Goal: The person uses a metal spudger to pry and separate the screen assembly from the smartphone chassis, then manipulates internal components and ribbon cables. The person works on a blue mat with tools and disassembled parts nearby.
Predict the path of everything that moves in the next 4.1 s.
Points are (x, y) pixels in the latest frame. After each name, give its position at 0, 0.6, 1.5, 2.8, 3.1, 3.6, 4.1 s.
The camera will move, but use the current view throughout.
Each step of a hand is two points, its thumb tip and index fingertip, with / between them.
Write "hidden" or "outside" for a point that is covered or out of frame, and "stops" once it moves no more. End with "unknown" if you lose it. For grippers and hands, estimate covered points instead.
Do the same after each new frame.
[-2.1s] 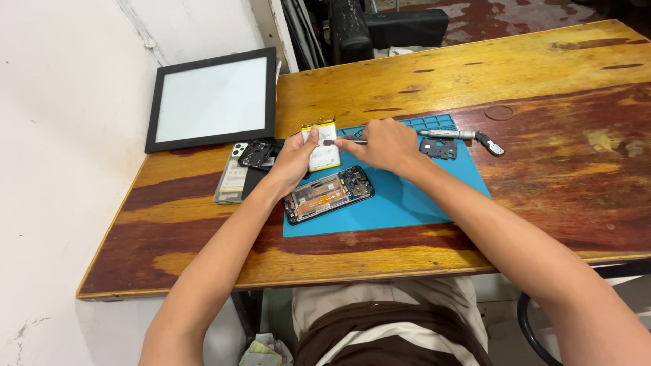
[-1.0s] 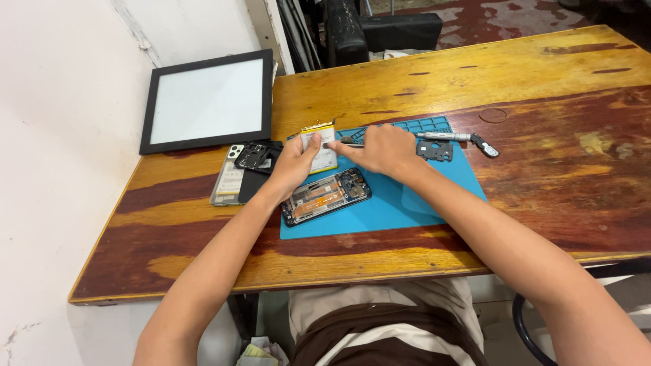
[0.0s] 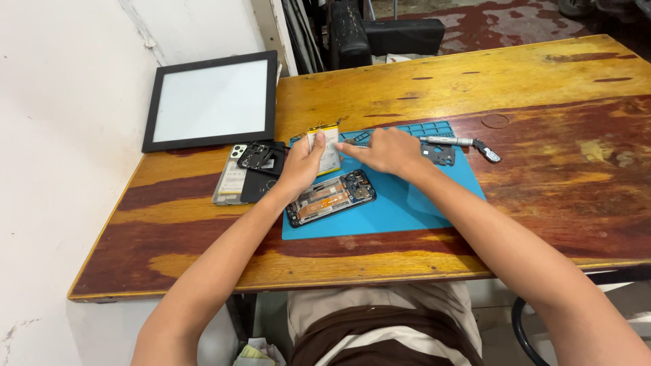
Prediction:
white phone battery with yellow edges: (327, 150) (323, 150) (313, 138) (320, 177) stops
metal spudger: (364, 145) (366, 148) (384, 151) (375, 152) (381, 153) (376, 152) (376, 148)
smartphone chassis: (331, 198) (331, 198) (331, 198) (333, 201) (331, 187) (312, 152) (311, 141)
left hand: (322, 132)/(335, 142) (303, 126)/(329, 137) (312, 112)/(314, 118) (346, 216)/(341, 166) (347, 201)/(347, 151) (322, 138)/(324, 126) (302, 114)/(331, 127)
right hand: (337, 149)/(380, 162) (341, 152)/(383, 156) (369, 161)/(395, 160) (385, 158)/(390, 151) (386, 157)/(389, 151) (384, 156)/(389, 152) (384, 152)/(387, 148)

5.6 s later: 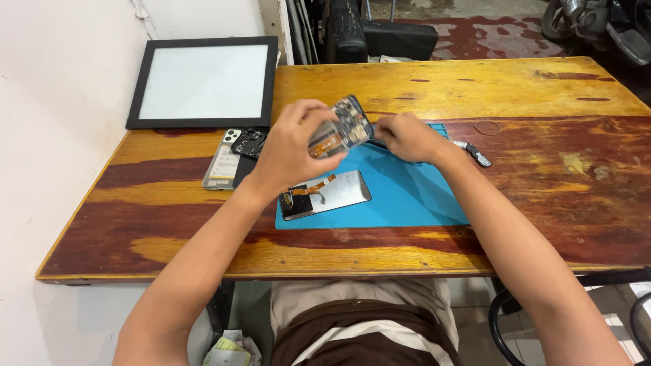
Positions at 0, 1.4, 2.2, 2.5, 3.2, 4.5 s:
metal spudger: (374, 142) (377, 92) (376, 84) (365, 100) (354, 106) (346, 102)
smartphone chassis: (332, 135) (314, 130) (307, 126) (310, 126) (312, 130) (329, 132)
left hand: (342, 156)/(333, 121) (306, 105)/(333, 108) (292, 101)/(328, 100) (299, 102)/(315, 99) (299, 103)/(336, 106) (329, 124)/(333, 106)
right hand: (375, 134)/(375, 135) (375, 99)/(364, 121) (345, 159)/(372, 75) (366, 122)/(354, 103) (368, 125)/(358, 100) (363, 124)/(346, 98)

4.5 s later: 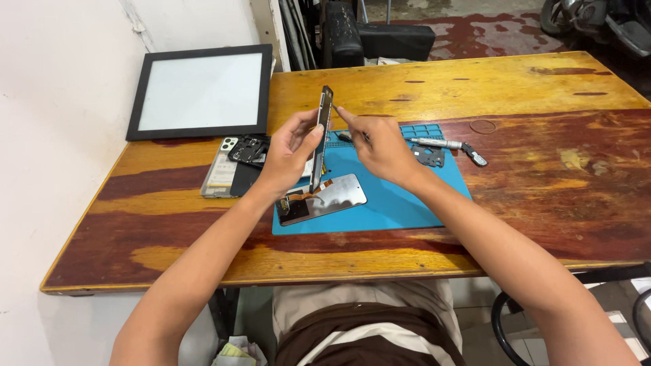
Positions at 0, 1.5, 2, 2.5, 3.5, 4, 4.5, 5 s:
metal spudger: (337, 109) (321, 182) (323, 174) (325, 165) (340, 157) stops
smartphone chassis: (321, 138) (293, 122) (291, 121) (294, 123) (305, 128) stops
left hand: (321, 131)/(325, 113) (290, 113)/(293, 91) (266, 105)/(298, 89) (278, 104)/(298, 96) (292, 112)/(310, 104) stops
right hand: (355, 130)/(336, 105) (316, 185)/(294, 168) (354, 156)/(326, 131) (335, 168)/(322, 161) (340, 168)/(319, 165) (336, 172)/(317, 168) stops

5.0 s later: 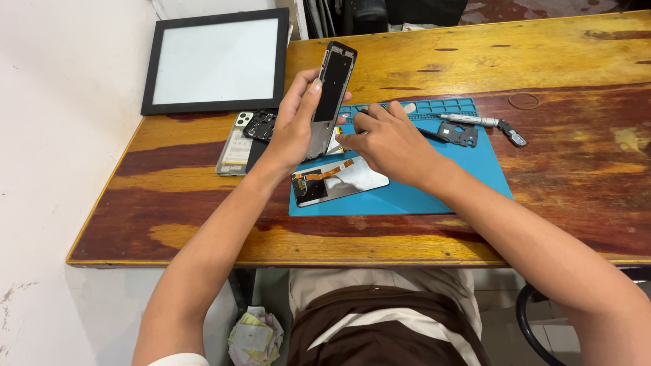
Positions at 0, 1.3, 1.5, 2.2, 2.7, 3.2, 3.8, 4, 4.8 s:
metal spudger: (360, 135) (321, 162) (318, 160) (316, 161) (329, 130) (362, 85) (332, 150) stops
smartphone chassis: (329, 101) (317, 98) (301, 95) (297, 87) (326, 99) (353, 120) (293, 11) (278, 11) (271, 22)
left hand: (316, 82)/(336, 72) (291, 77)/(322, 67) (274, 74)/(302, 67) (272, 73)/(292, 59) (307, 94)/(325, 87) (338, 108)/(354, 105) outside (249, 4)/outside (240, 15)/outside
right hand: (358, 148)/(340, 143) (328, 170)/(325, 163) (320, 164)/(319, 165) (321, 166)/(323, 182) (334, 135)/(333, 155) (367, 90)/(361, 112) (341, 137)/(336, 142) (344, 133)/(336, 138) (344, 130)/(338, 140)

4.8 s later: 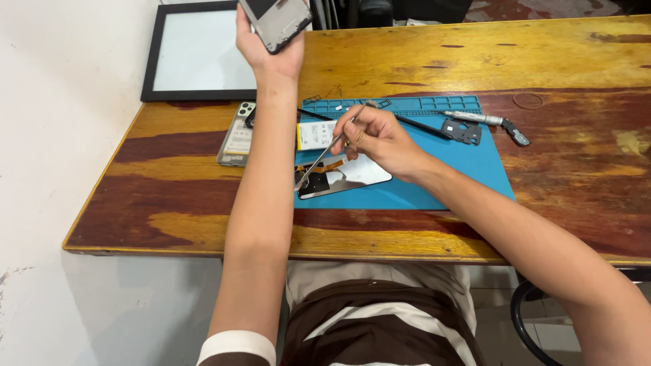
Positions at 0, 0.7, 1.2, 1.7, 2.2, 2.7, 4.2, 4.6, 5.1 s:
metal spudger: (331, 146) (320, 172) (325, 156) (349, 111) (342, 124) (350, 112) (355, 119) (412, 95) (435, 73)
smartphone chassis: (273, 12) (259, 7) (275, 6) (354, 63) (358, 67) (353, 65) (318, 52) (384, 77) (384, 85)
left hand: (241, 3)/outside (233, 3)/outside outside (338, 44)/(352, 45) (343, 46)/(359, 46) (335, 41)/(354, 40) (294, 25)/(317, 24) (396, 102)/(402, 73) (393, 88)/(393, 75)
right hand: (346, 125)/(339, 135) (333, 148)/(325, 158) (338, 137)/(330, 145) (372, 91)/(362, 97) (361, 105)/(350, 109) (374, 92)/(362, 97) (375, 95)/(363, 102) (427, 64)/(417, 74) (458, 31)/(444, 50)

